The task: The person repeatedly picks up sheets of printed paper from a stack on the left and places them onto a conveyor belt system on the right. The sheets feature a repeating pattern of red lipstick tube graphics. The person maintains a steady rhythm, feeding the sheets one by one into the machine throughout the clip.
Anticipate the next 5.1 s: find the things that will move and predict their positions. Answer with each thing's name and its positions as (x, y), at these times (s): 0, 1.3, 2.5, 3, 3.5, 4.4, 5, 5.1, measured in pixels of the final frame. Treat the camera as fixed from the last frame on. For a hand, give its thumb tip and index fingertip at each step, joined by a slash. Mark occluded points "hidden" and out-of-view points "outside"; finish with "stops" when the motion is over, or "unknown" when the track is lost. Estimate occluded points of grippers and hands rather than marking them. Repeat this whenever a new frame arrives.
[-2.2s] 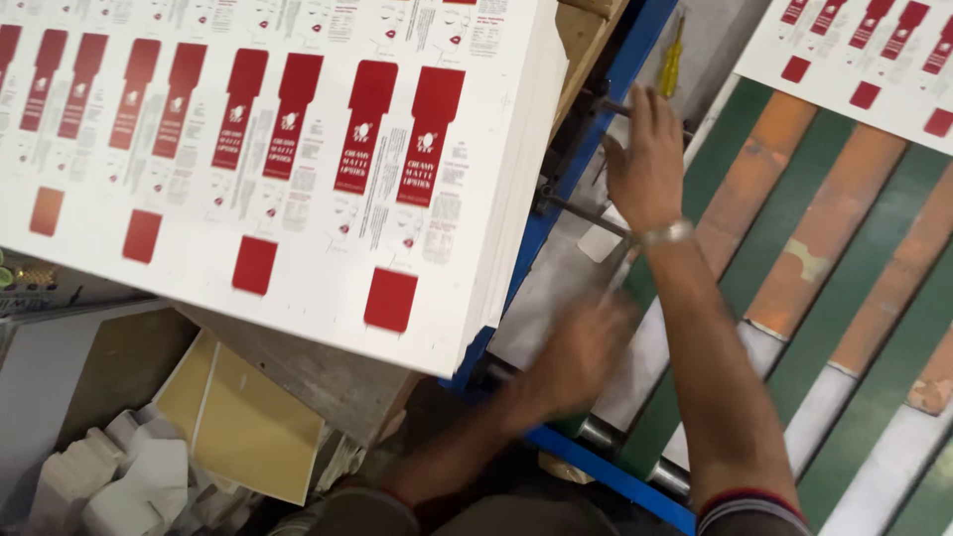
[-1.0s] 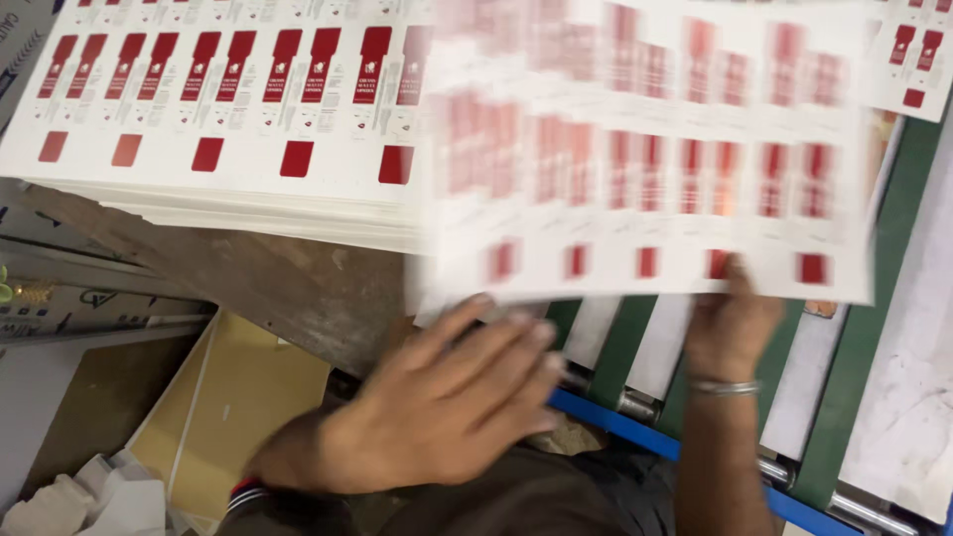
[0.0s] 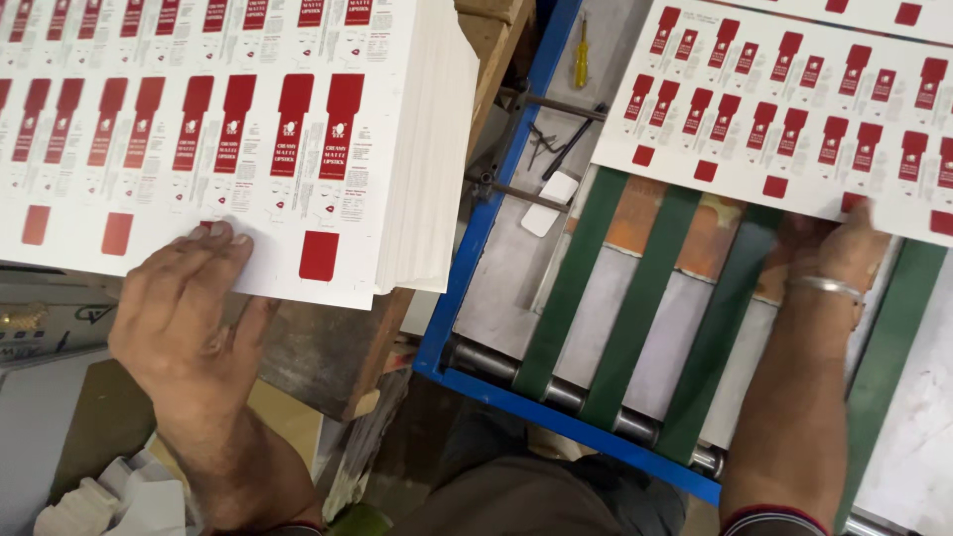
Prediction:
white sheet with red lipstick carton prints: (804, 116) (817, 156) (817, 156) (817, 156) (817, 156) hidden hidden hidden
white sheet with red lipstick carton prints: (164, 86) (120, 126) (741, 312) (751, 268) (803, 476) stops
white sheet with red lipstick carton prints: hidden hidden (132, 99) (136, 106) (129, 114) (661, 451) (692, 476) (690, 480)
white sheet with red lipstick carton prints: hidden hidden hidden hidden hidden (56, 201) (83, 184) (86, 180)
left hand: (267, 289)/(238, 246) (235, 291)/(227, 261) (284, 282)/(237, 244) (276, 273)/(240, 250) (244, 296)/(221, 264) (375, 396)/(325, 325) (279, 267)/(236, 234) (279, 268)/(239, 234)
right hand: (862, 206)/(858, 184) (695, 288)/(681, 278) (823, 357)/(830, 339) (826, 310)/(819, 296) (756, 362)/(742, 353) (771, 371)/(787, 359) (785, 441)/(791, 427) (784, 436)/(790, 421)

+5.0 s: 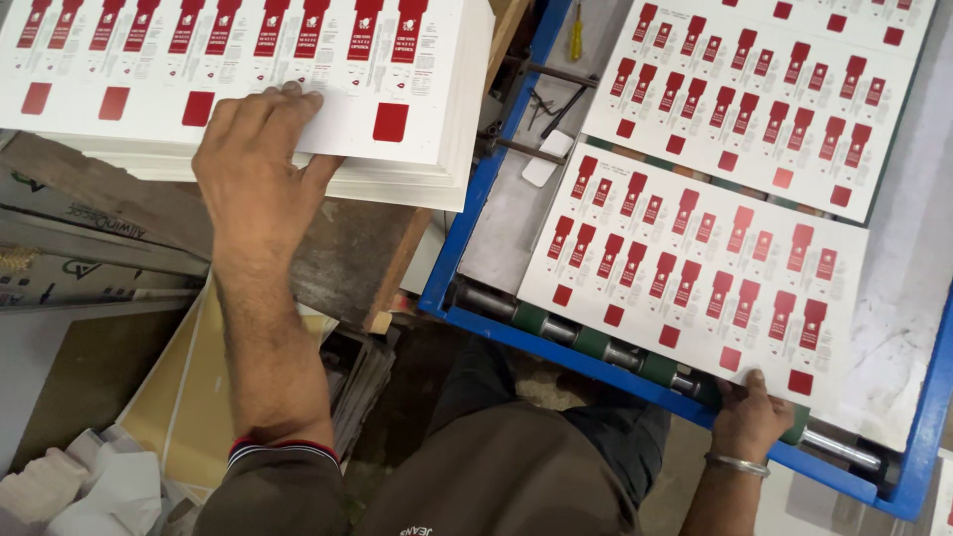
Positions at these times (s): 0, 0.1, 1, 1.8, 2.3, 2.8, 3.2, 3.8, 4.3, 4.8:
white sheet with red lipstick carton prints: (695, 268) (695, 263) (711, 228) (730, 210) stops
white sheet with red lipstick carton prints: (220, 15) (222, 14) (216, 6) (204, 13) (189, 14) (189, 11) (177, 17) (271, 103) (657, 199) (697, 296)
white sheet with red lipstick carton prints: hidden hidden hidden hidden hidden hidden hidden outside outside (200, 65)
left hand: (339, 147)/(312, 105) (339, 148)/(314, 106) (339, 141)/(310, 103) (339, 148)/(307, 107) (345, 131)/(296, 99) (331, 123)/(288, 92) (332, 126)/(286, 89) (396, 230)/(415, 199) (481, 326)/(470, 269) (338, 136)/(312, 101)
right hand: (758, 371)/(763, 361) (757, 365)/(762, 353) (726, 322)/(714, 316) (721, 335)/(717, 331) (710, 368)/(763, 369) (716, 372)/(765, 370) (710, 373)/(756, 371) (613, 322)/(611, 285) (731, 301)/(739, 283) (749, 380)/(754, 372)

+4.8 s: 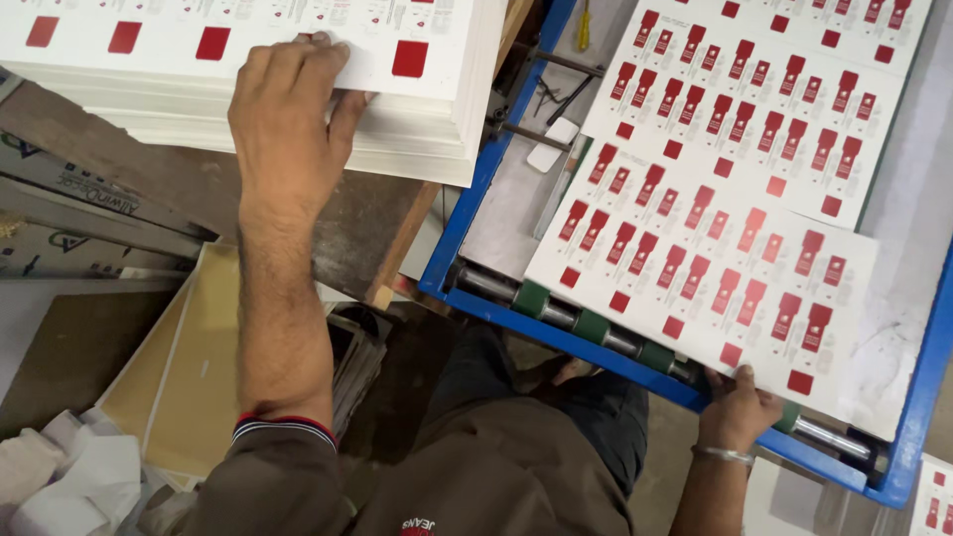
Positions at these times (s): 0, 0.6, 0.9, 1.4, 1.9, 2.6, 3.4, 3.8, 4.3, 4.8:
white sheet with red lipstick carton prints: (707, 265) (702, 235) (713, 225) (713, 207) (721, 170) (721, 170) (721, 170) (728, 124) (731, 95) (736, 73)
white sheet with red lipstick carton prints: (238, 7) outside outside outside outside outside outside outside outside outside
left hand: (361, 97)/(339, 58) (357, 96)/(335, 61) (356, 97)/(337, 61) (358, 97)/(335, 61) (354, 104)/(334, 72) (351, 103)/(333, 70) stops
right hand: (748, 364)/(753, 357) (745, 339)/(738, 330) (733, 333)/(721, 325) (718, 308)/(709, 305) (723, 321)/(713, 317) (714, 354)/(717, 347) (691, 299)/(709, 282) (692, 234)/(701, 208) (692, 213)/(694, 186) (713, 187)/(753, 169)

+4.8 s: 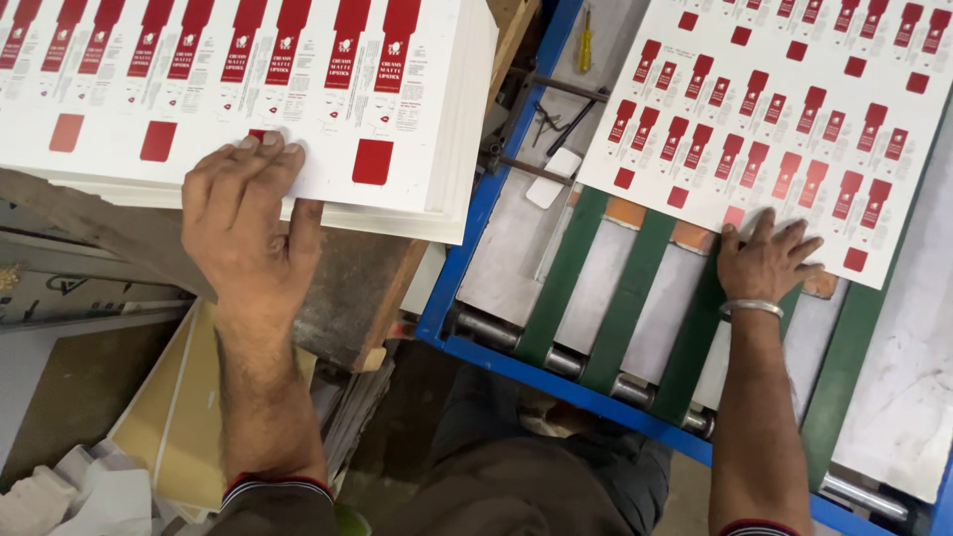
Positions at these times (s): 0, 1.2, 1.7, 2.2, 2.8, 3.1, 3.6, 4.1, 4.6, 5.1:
white sheet with red lipstick carton prints: (756, 144) (814, 154) stops
white sheet with red lipstick carton prints: (186, 24) (190, 32) (322, 211) (696, 320) (733, 338) (736, 296) (734, 263) (727, 347) stops
left hand: (313, 189)/(295, 157) (296, 197)/(293, 165) (499, 346)/(505, 315) (501, 475)/(496, 469) (377, 297)/(361, 299) (382, 298)/(365, 298) (380, 298)/(366, 297) (382, 312)/(370, 318) (473, 437)/(468, 425) (475, 423)/(467, 423)
right hand: (730, 229)/(774, 209) (719, 301)/(750, 287) (606, 380)/(598, 307) (785, 353)/(794, 339) (807, 372)/(814, 352) (792, 338)/(788, 315) (757, 309)/(740, 298) (652, 434)/(638, 422) (580, 466)/(588, 456) (581, 464)/(587, 462)

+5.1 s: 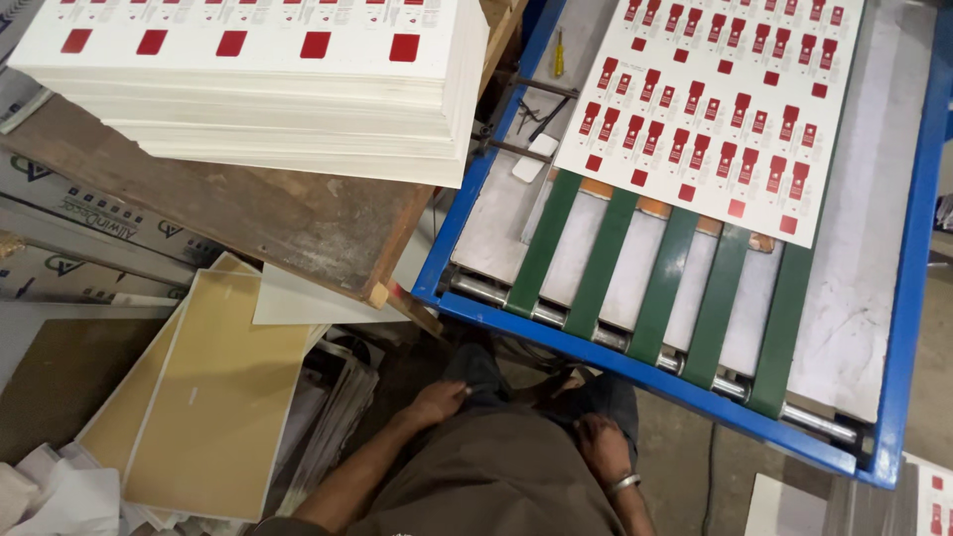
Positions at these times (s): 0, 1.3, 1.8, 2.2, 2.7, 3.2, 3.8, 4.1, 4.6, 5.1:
white sheet with red lipstick carton prints: (246, 4) (246, 4) outside outside outside outside (663, 120) (704, 158) (707, 108) (710, 87)
left hand: (472, 392)/(464, 396) (363, 90)/(339, 58) (369, 90)/(345, 46) (358, 89)/(343, 58) (333, 85)/(332, 64) (340, 83)/(349, 49) (508, 233)/(509, 184) (397, 93)/(368, 37) (377, 101)/(372, 64) (379, 108)/(373, 64)
right hand: (576, 424)/(581, 425) (638, 406)/(639, 409) (686, 386)/(674, 396) (688, 380)/(677, 389) (687, 383)/(672, 392) (633, 292)/(619, 287) (731, 245)/(736, 252) (760, 278)/(769, 271) (753, 235)/(748, 224) (734, 230)/(725, 226)

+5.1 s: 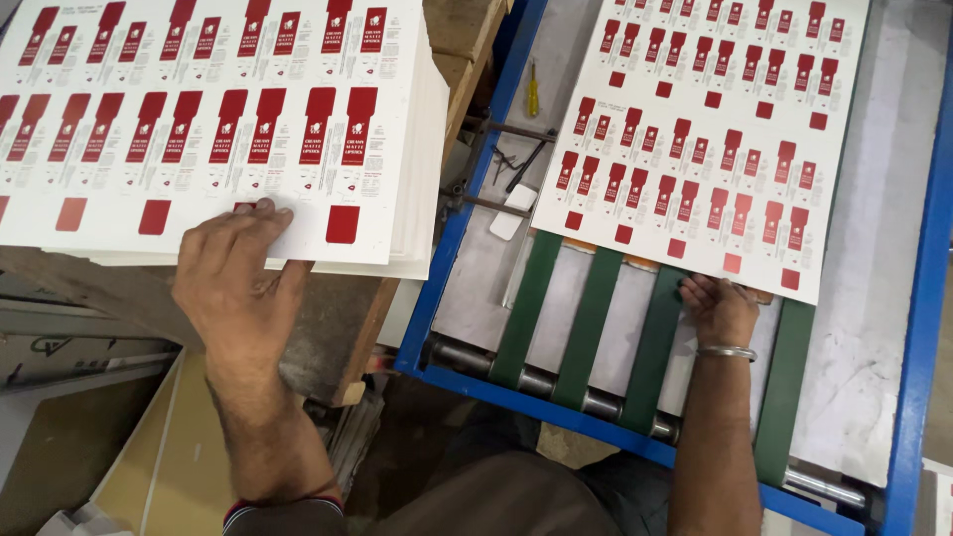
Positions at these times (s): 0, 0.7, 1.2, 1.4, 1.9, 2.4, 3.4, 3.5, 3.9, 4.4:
white sheet with red lipstick carton prints: (685, 186) (689, 215) stops
white sheet with red lipstick carton prints: (176, 101) (143, 128) (117, 137) (124, 144) (127, 156) (330, 244) (666, 276) (667, 260) (669, 238) (673, 221)
white sheet with red lipstick carton prints: hidden hidden hidden hidden hidden (53, 150) (145, 129) (142, 129) (152, 124) (163, 121)
left hand: (302, 254)/(284, 218) (290, 257)/(270, 224) (281, 255)/(259, 227) (282, 258)/(252, 224) (262, 268)/(252, 232) (488, 377)/(492, 333) (306, 246)/(271, 208) (305, 241)/(270, 208) stops
right hand: (727, 281)/(717, 273) (666, 395)/(656, 384) (650, 415)/(640, 404) (647, 416)/(638, 405) (633, 383)/(623, 372) (540, 360)/(528, 316) (738, 365)/(746, 350) (741, 347)/(747, 334) (724, 330)/(713, 315) (715, 310)/(701, 303)

